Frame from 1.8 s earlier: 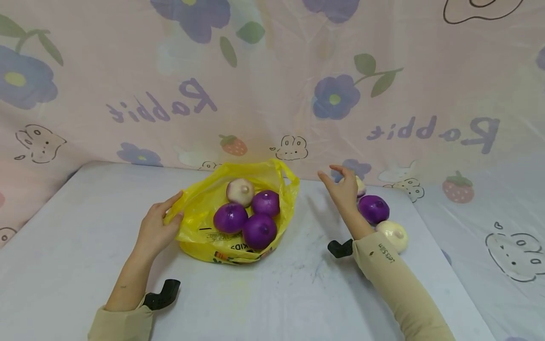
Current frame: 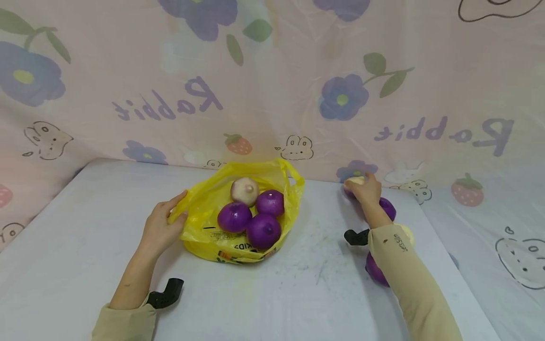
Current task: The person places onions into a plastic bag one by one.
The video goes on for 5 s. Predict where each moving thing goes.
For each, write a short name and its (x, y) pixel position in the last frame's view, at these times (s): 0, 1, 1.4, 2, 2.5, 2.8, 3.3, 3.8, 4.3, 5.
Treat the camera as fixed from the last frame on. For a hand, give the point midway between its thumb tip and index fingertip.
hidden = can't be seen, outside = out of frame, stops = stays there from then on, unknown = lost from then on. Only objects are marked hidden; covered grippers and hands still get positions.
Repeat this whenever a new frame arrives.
white onion with purple base: (356, 185) (348, 179) (342, 174) (330, 168) (318, 163) (309, 161) (295, 157) (272, 166) (245, 198) (231, 222)
right hand: (361, 177) (354, 175) (348, 170) (335, 165) (322, 161) (314, 159) (300, 157) (276, 167) (248, 198) (234, 219)

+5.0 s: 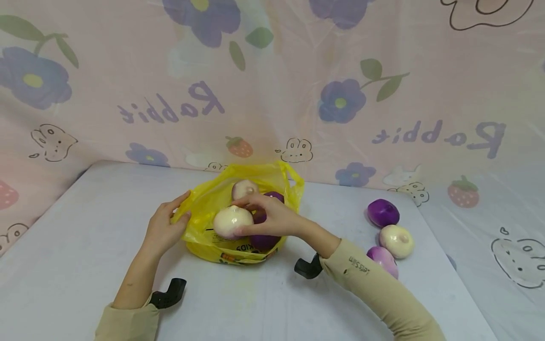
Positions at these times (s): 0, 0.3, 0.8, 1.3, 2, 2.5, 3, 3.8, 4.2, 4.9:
white onion with purple base: (233, 223) (230, 229) (229, 238) stops
right hand: (236, 220) (232, 227) (229, 238) (232, 240) (244, 229) (259, 219) (278, 212) (304, 213) (320, 217) (338, 226)

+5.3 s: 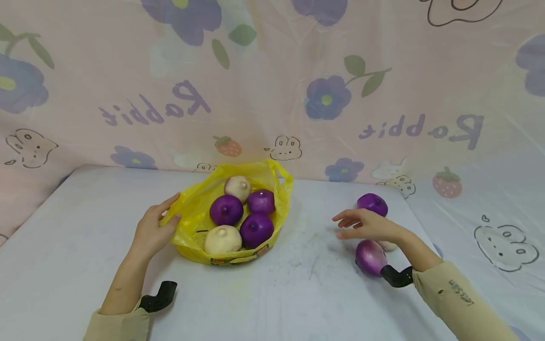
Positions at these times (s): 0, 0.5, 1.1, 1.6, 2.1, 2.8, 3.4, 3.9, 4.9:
purple onion: (371, 258) (371, 258) (372, 258) (365, 252) (342, 231) (322, 221) (311, 216) (298, 213) (262, 207)
right hand: (340, 229) (350, 240) (361, 255) (356, 252) (341, 230) (323, 219) (313, 213) (301, 209) (264, 204)

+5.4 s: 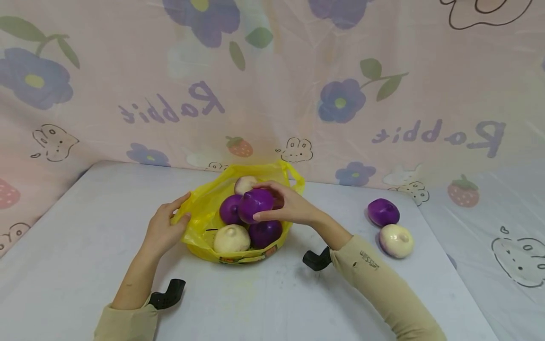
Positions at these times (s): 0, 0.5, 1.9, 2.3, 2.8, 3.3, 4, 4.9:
purple onion: (255, 206) (232, 205) (206, 222) (203, 224) (202, 226) (204, 222) stops
right hand: (255, 202) (231, 202) (212, 218) (210, 219) (208, 224) (227, 211) (270, 196) (323, 193)

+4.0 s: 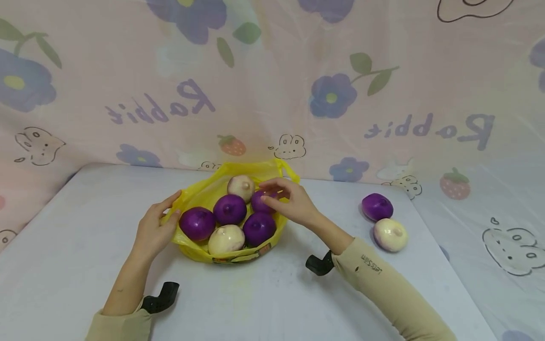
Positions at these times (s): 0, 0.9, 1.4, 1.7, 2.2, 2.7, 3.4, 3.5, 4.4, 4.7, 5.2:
white onion with purple base: (390, 235) (390, 235) (390, 235) (390, 235) (390, 235) (390, 235) (384, 231) (382, 230) (352, 223) (339, 219) (325, 213)
right hand: (263, 195) (316, 190) (339, 193) (349, 196) (371, 207) (384, 221) (384, 230) (383, 230) (349, 220) (336, 216) (323, 210)

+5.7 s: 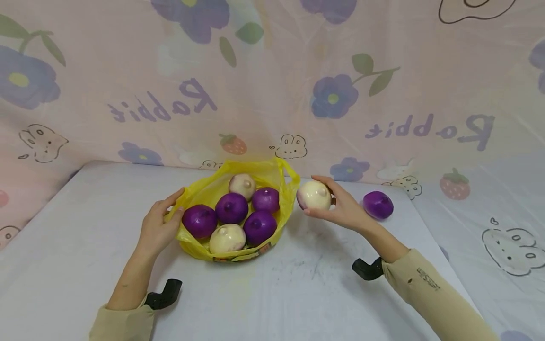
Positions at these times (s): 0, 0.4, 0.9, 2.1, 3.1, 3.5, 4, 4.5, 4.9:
white onion with purple base: (313, 197) (302, 187) (281, 176) (234, 175) (215, 183) (213, 184) (213, 191) stops
right hand: (311, 194) (300, 185) (276, 173) (230, 173) (216, 182) (215, 180) (219, 190) (229, 183) (237, 177)

